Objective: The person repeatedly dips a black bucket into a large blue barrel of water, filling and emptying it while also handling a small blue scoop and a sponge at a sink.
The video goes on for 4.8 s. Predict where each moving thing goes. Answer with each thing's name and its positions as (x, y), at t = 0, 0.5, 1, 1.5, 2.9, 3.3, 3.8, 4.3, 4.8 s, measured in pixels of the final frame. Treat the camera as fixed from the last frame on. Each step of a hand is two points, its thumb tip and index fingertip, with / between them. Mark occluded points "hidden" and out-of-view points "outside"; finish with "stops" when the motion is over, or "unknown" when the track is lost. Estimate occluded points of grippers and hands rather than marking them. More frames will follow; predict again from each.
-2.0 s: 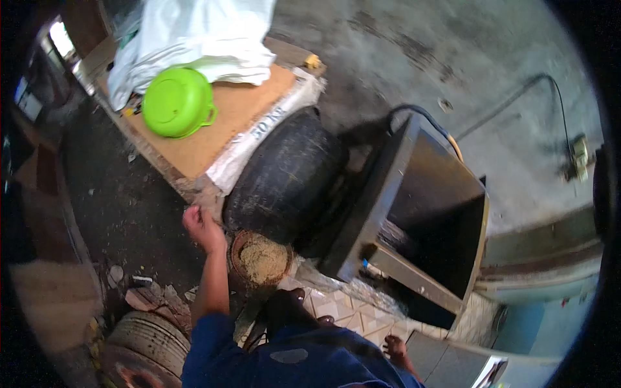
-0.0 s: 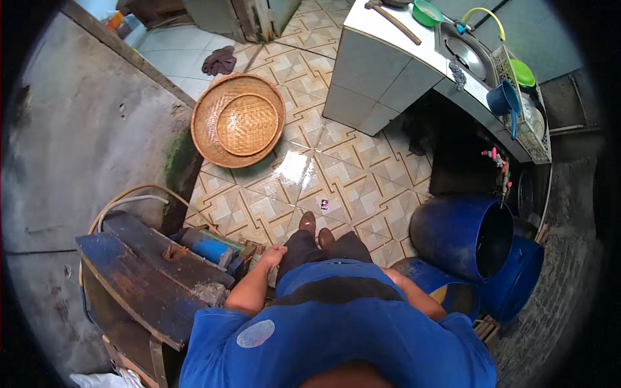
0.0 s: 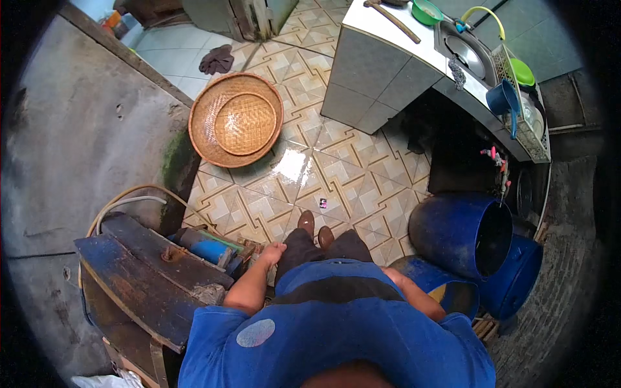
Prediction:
small black and pink wrapper: (323, 204) (323, 204) (323, 204) (323, 204) (352, 206) (391, 229) (405, 267) (406, 310) (405, 344)
left hand: (286, 246)/(285, 251) (294, 241)/(291, 242) (327, 254)/(314, 241) (324, 262)/(310, 247) (323, 260)/(309, 244) (322, 254)/(308, 238) (310, 211)/(304, 205) (326, 200)/(322, 196) (354, 207)/(349, 206)
right hand: (374, 270)/(368, 271) (376, 254)/(378, 256) (351, 214)/(352, 214) (330, 203)/(329, 200) (355, 207)/(357, 208) (395, 232)/(395, 234) (402, 271)/(403, 272) (351, 323)/(350, 326) (363, 360)/(360, 363)

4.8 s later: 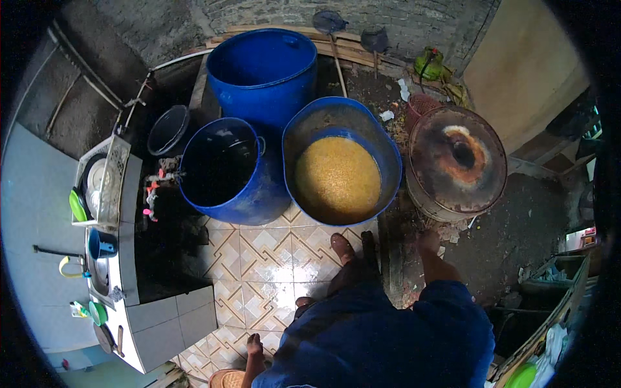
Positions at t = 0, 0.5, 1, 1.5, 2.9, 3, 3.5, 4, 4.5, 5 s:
small black and pink wrapper: (382, 203) (420, 171) hidden hidden hidden hidden hidden hidden hidden hidden
black plastic bucket: (170, 131) (170, 131) (170, 131) (170, 131) (170, 131) (170, 131) (173, 135) (160, 127) (177, 122) (155, 120)
left hand: (256, 333)/(259, 333) (268, 289)/(263, 287) (267, 302)/(262, 300) (274, 302)/(272, 301) (240, 336)/(242, 336) (238, 336)/(241, 336) (230, 333)/(233, 335) (227, 325)/(231, 326) (238, 324)/(241, 324) (206, 327)/(210, 327)
right hand: (420, 236)/(426, 235) (423, 171)/(426, 171) (438, 105)/(441, 107) (379, 234)/(381, 236) (185, 166)/(193, 161) (182, 150)/(195, 143) (186, 134)/(195, 132) (180, 121)/(184, 117) (196, 109)/(198, 101) (171, 109)/(171, 105)

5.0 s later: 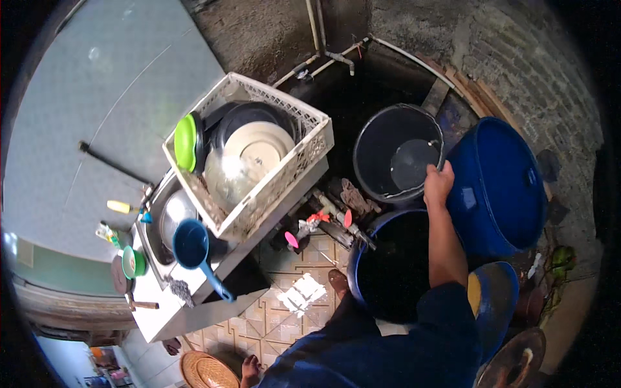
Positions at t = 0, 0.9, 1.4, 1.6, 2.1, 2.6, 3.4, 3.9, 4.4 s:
black plastic bucket: (399, 153) (361, 143) (355, 154) (357, 155) (355, 143) (377, 130) (317, 325) (242, 376) (252, 375)
left hand: (254, 356)/(255, 354) (239, 320)/(239, 322) (237, 313)/(237, 316) (236, 310)/(236, 313) (243, 314)/(243, 316) (255, 336)/(256, 336) outside outside outside
right hand: (430, 166)/(432, 159) (357, 151)/(357, 147) (349, 167)/(348, 164) (349, 168)/(351, 164) (365, 153)/(369, 150) (406, 149)/(410, 140) (380, 335)/(375, 307) (269, 367)/(251, 355) (250, 367)/(240, 362)

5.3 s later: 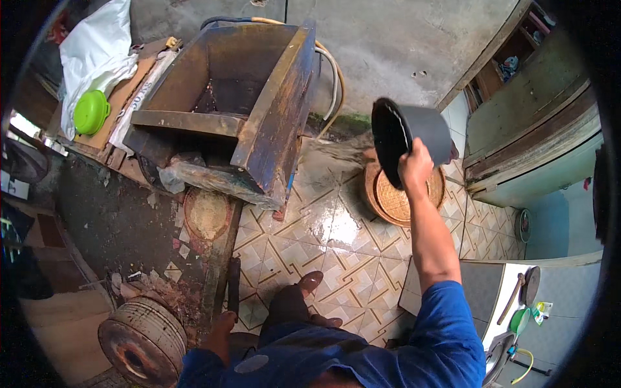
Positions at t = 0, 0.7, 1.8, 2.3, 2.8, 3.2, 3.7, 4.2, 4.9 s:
black plastic bucket: (409, 139) (413, 223) outside outside (399, 368) (426, 323) (439, 281) (444, 249) (426, 193)
yellow hose: (341, 87) (341, 87) (341, 87) (341, 87) (341, 87) (341, 87) (341, 87) (341, 87) (393, 129)
green and blue hose: (225, 19) (225, 19) (225, 19) (225, 19) (225, 19) (225, 19) (225, 19) (225, 19) (352, 77)
left hand: (235, 312)/(235, 314) (260, 288)/(259, 286) (306, 293)/(304, 286) (337, 283)/(335, 278) (321, 261)/(317, 257) (337, 260)/(333, 257) (372, 239)/(368, 229) (413, 130)/(419, 117) (381, 116)/(379, 112)
right hand: (412, 154)/(416, 149) (411, 255)/(415, 251) outside outside outside (429, 348)/(435, 343) (449, 302)/(453, 296) (459, 270)/(462, 268) (443, 208)/(444, 210)

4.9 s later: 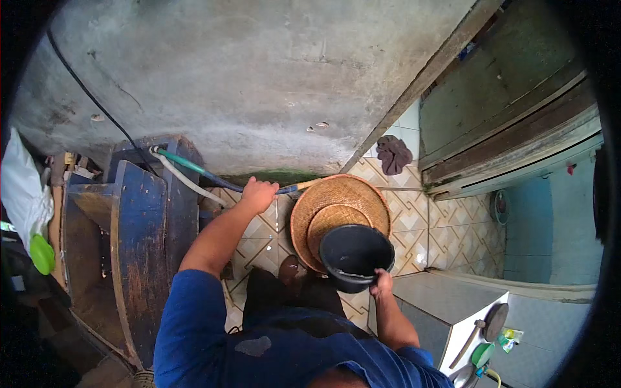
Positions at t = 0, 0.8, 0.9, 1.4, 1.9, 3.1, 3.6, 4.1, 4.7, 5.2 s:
black plastic bucket: (355, 256) (333, 240) stops
yellow hose: (307, 184) (269, 158) (267, 157) (213, 59) (193, 75) (89, 134) (97, 125) (90, 96) (96, 96) (108, 156)
green and blue hose: (215, 178) (137, 118) (107, 108) (121, 152) stops
left hand: (275, 197)/(272, 191) (136, 139)/(121, 119) (76, 134)/(67, 121) (273, 200)/(228, 167) (203, 122)/(202, 122) (206, 158)/(177, 154) (122, 122)/(119, 121) (116, 95)/(108, 113) (190, 218)/(166, 194) (203, 256)/(195, 239)
right hand: (377, 269)/(380, 268) (293, 189)/(308, 161) (279, 177)/(283, 175) (144, 101)/(156, 103) (87, 120)/(94, 86) (60, 186)/(49, 163) (123, 137)/(122, 109) (180, 131)/(173, 111) (175, 145)/(175, 135) (164, 165)/(162, 163)

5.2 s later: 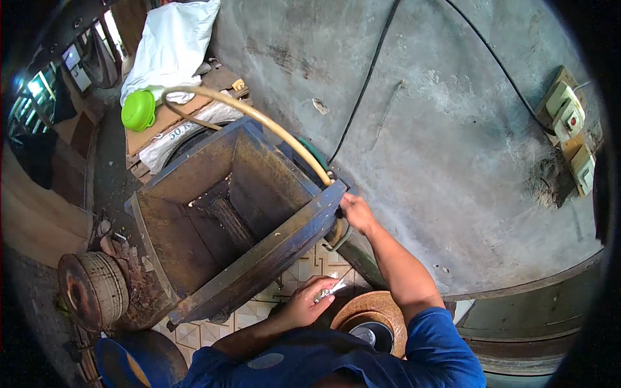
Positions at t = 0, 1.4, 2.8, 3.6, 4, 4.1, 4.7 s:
yellow hose: (272, 124) (314, 87) (277, 96) (332, 66) (334, 21) (337, 18) (322, 43)
left hand: (331, 297)/(336, 282) (329, 294)/(335, 279) (318, 285)/(321, 268) (328, 287)/(334, 270) (309, 294)/(312, 279) (308, 298)/(311, 282) (303, 297)/(307, 282)
right hand: (340, 200)/(336, 196) (391, 190)/(393, 186) (385, 177)/(389, 175) (386, 155)/(388, 157) (368, 124)/(369, 128) (363, 123)/(363, 128) (347, 174)/(352, 172)

